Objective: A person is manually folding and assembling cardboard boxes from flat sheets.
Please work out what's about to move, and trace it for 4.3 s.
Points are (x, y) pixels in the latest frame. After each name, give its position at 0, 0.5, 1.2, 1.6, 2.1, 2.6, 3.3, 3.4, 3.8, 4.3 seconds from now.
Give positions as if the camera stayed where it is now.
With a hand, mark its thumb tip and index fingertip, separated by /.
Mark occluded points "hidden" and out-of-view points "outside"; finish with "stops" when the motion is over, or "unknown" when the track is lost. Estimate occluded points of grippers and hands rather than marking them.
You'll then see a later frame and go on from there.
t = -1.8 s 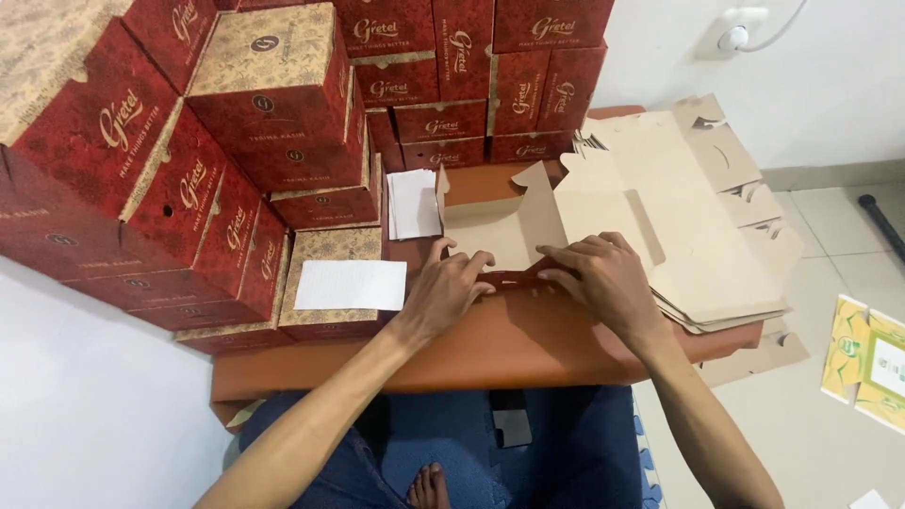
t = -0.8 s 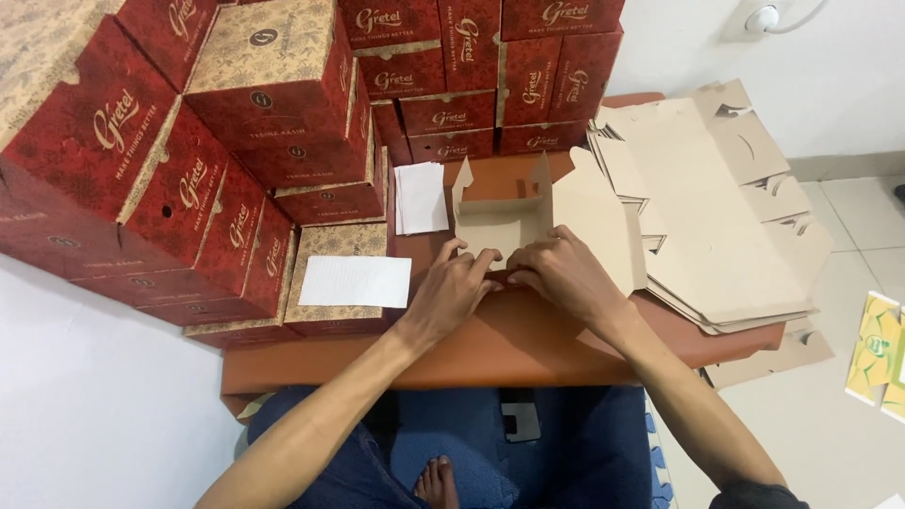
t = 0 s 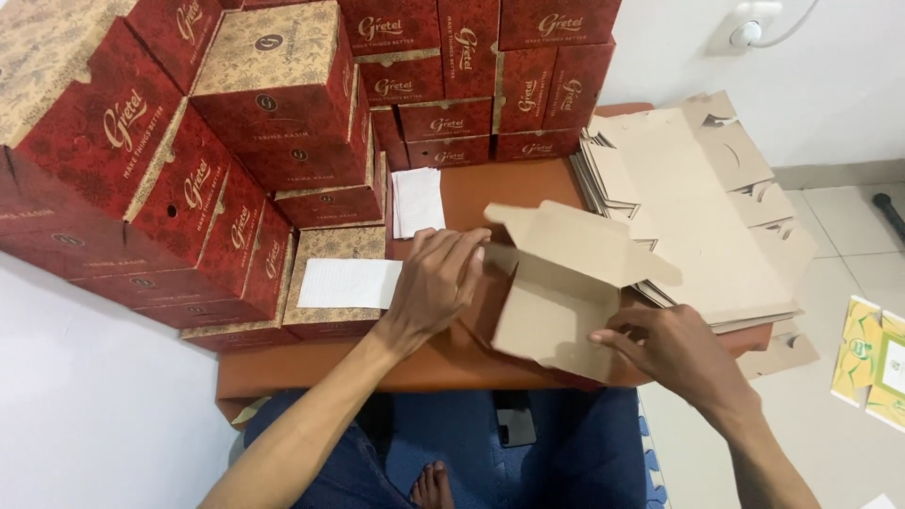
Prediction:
red and tan cardboard box: (557, 308) (610, 330) (537, 251) (545, 247) stops
left hand: (482, 252)/(489, 232) (494, 265)/(496, 246) (515, 326)/(516, 303) (494, 311)/(509, 298) (497, 318)/(511, 304) (511, 316)/(513, 303) (518, 309)/(519, 301) (514, 311)/(519, 301) (518, 299)/(516, 293) (509, 276)/(521, 265)
right hand: (599, 340)/(607, 335) (651, 277)/(635, 266) (538, 198)/(516, 200) (629, 312)/(606, 301) (582, 274)/(592, 264) (571, 281)/(576, 272) (572, 284)/(585, 276) (570, 286)/(584, 277) (562, 286)/(571, 271) (561, 290)/(564, 275)

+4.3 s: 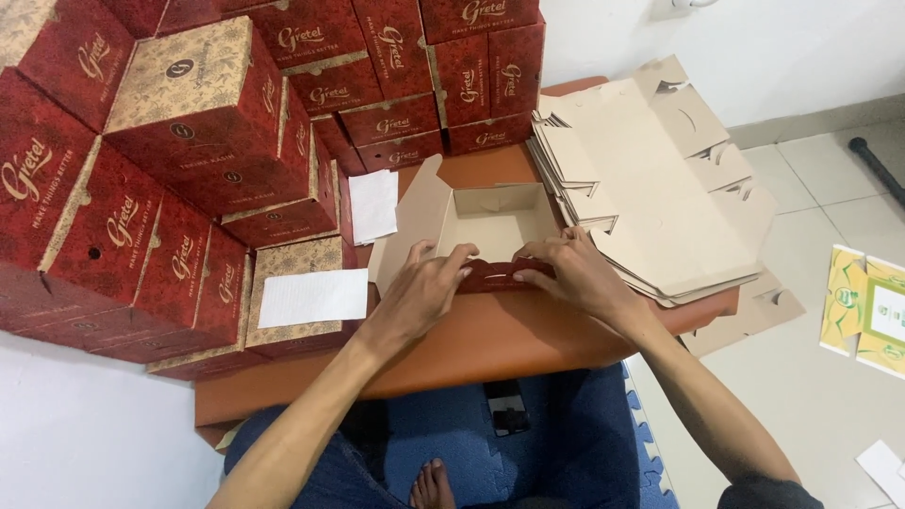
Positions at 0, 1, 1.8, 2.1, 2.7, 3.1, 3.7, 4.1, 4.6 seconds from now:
red and tan cardboard box: (498, 236) (493, 233) (486, 242) (506, 261) (511, 278) (474, 240) (455, 237) stops
left hand: (461, 271)/(473, 259) (479, 281)/(474, 277) (482, 284)/(477, 285) (470, 269)/(469, 260) (422, 238)/(427, 232) (390, 215)/(372, 186) (401, 234)/(391, 184) (401, 237)/(394, 180) (405, 255)/(403, 197)
right hand: (519, 280)/(522, 264) (505, 285)/(510, 277) (506, 197)/(499, 197) (555, 224)/(547, 224) (549, 196)/(563, 164) (544, 170)/(545, 134) (516, 205)/(508, 141) (504, 203)/(491, 166) (507, 234)/(491, 187)

